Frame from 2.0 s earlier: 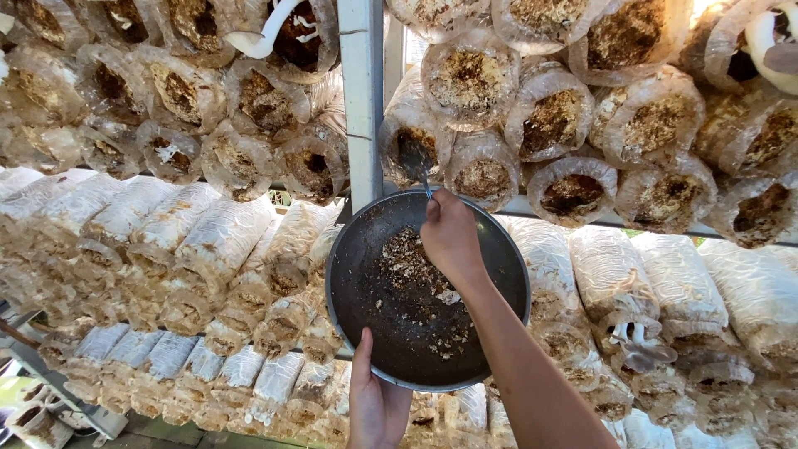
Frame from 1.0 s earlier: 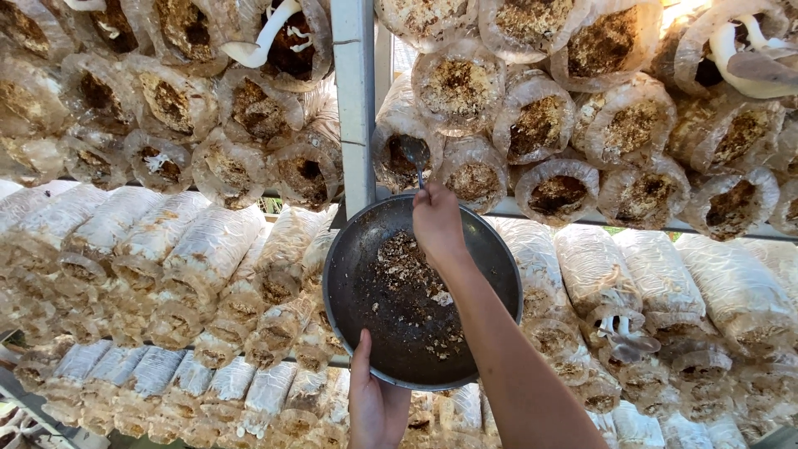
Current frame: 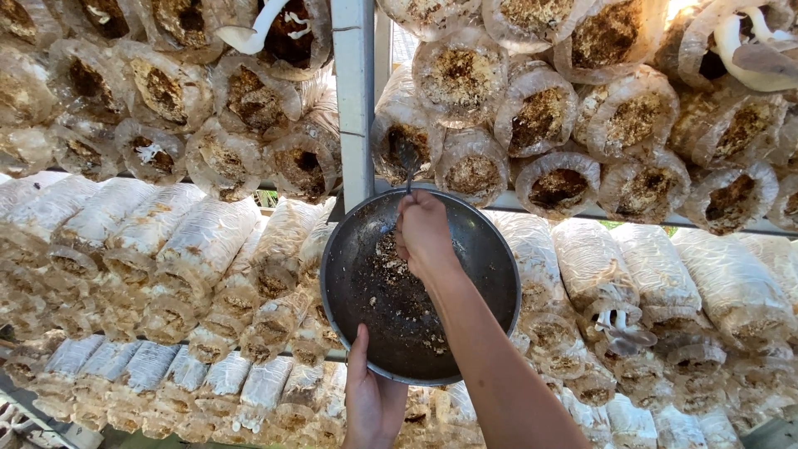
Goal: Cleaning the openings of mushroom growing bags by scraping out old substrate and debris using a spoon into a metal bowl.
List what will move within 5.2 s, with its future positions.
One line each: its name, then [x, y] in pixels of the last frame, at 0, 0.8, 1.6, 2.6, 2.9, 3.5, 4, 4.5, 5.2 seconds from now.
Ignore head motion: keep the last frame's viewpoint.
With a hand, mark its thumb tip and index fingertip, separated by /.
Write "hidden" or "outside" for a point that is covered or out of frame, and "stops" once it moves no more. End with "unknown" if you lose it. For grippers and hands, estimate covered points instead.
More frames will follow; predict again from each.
dark round metal bowl: [420, 286] [421, 285] [422, 287] [421, 285] [420, 287] [413, 294] [392, 310] [384, 313] [388, 305]
metal spoon: [409, 163] [409, 166] [421, 152] [417, 171] [420, 161] [415, 179] [422, 165] [426, 160] [425, 151]
left hand: [361, 327]/[376, 301] [359, 323]/[376, 300] [363, 325]/[379, 300] [358, 324]/[378, 297] [358, 325]/[377, 299] [352, 331]/[370, 306] [330, 346]/[350, 322] [316, 344]/[342, 326] [321, 336]/[346, 320]
right hand: [408, 216]/[400, 209] [414, 199]/[410, 216] [420, 204]/[413, 197] [421, 209]/[429, 195] [424, 201]/[413, 205] [418, 215]/[417, 229] [409, 202]/[407, 200] [421, 204]/[416, 207] [429, 189]/[417, 199]

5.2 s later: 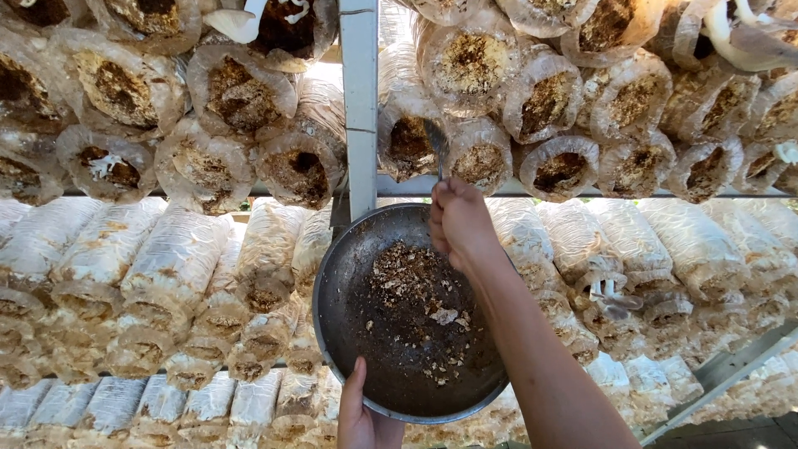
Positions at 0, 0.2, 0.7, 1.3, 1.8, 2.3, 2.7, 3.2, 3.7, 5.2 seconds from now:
dark round metal bowl: [418, 313] [423, 313] [431, 309] [437, 294] [461, 285] stops
metal spoon: [438, 147] [430, 155] [430, 153] [440, 152] [433, 149] [427, 139] [435, 136] [429, 143] [438, 147] [415, 162]
left hand: [357, 357]/[372, 333] [363, 358]/[381, 347] [370, 352]/[385, 336] [390, 336]/[383, 312] [427, 333]/[406, 315] [421, 332]/[410, 312] [417, 334]/[411, 312] [417, 337]/[415, 316] [416, 337]/[410, 313] [411, 333]/[411, 311]
right hand: [443, 187]/[433, 198] [431, 196]/[422, 207] [429, 193]/[422, 202] [446, 187]/[442, 196] [447, 187]/[439, 204] [437, 172]/[426, 171] [436, 169]/[429, 181] [437, 179]/[428, 202] [455, 193]/[441, 205] [466, 183]/[458, 188]

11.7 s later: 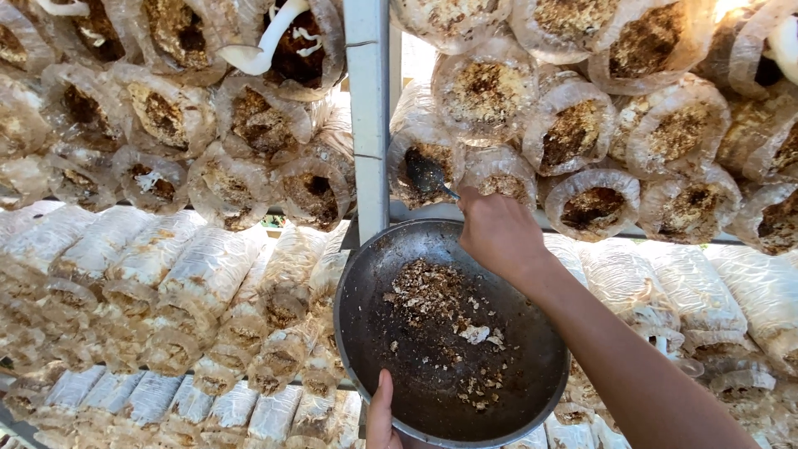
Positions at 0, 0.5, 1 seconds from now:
metal spoon: [433, 177] [431, 195] [436, 211]
right hand: [473, 219]/[465, 220] [477, 234]/[473, 230] [450, 248]/[444, 262]

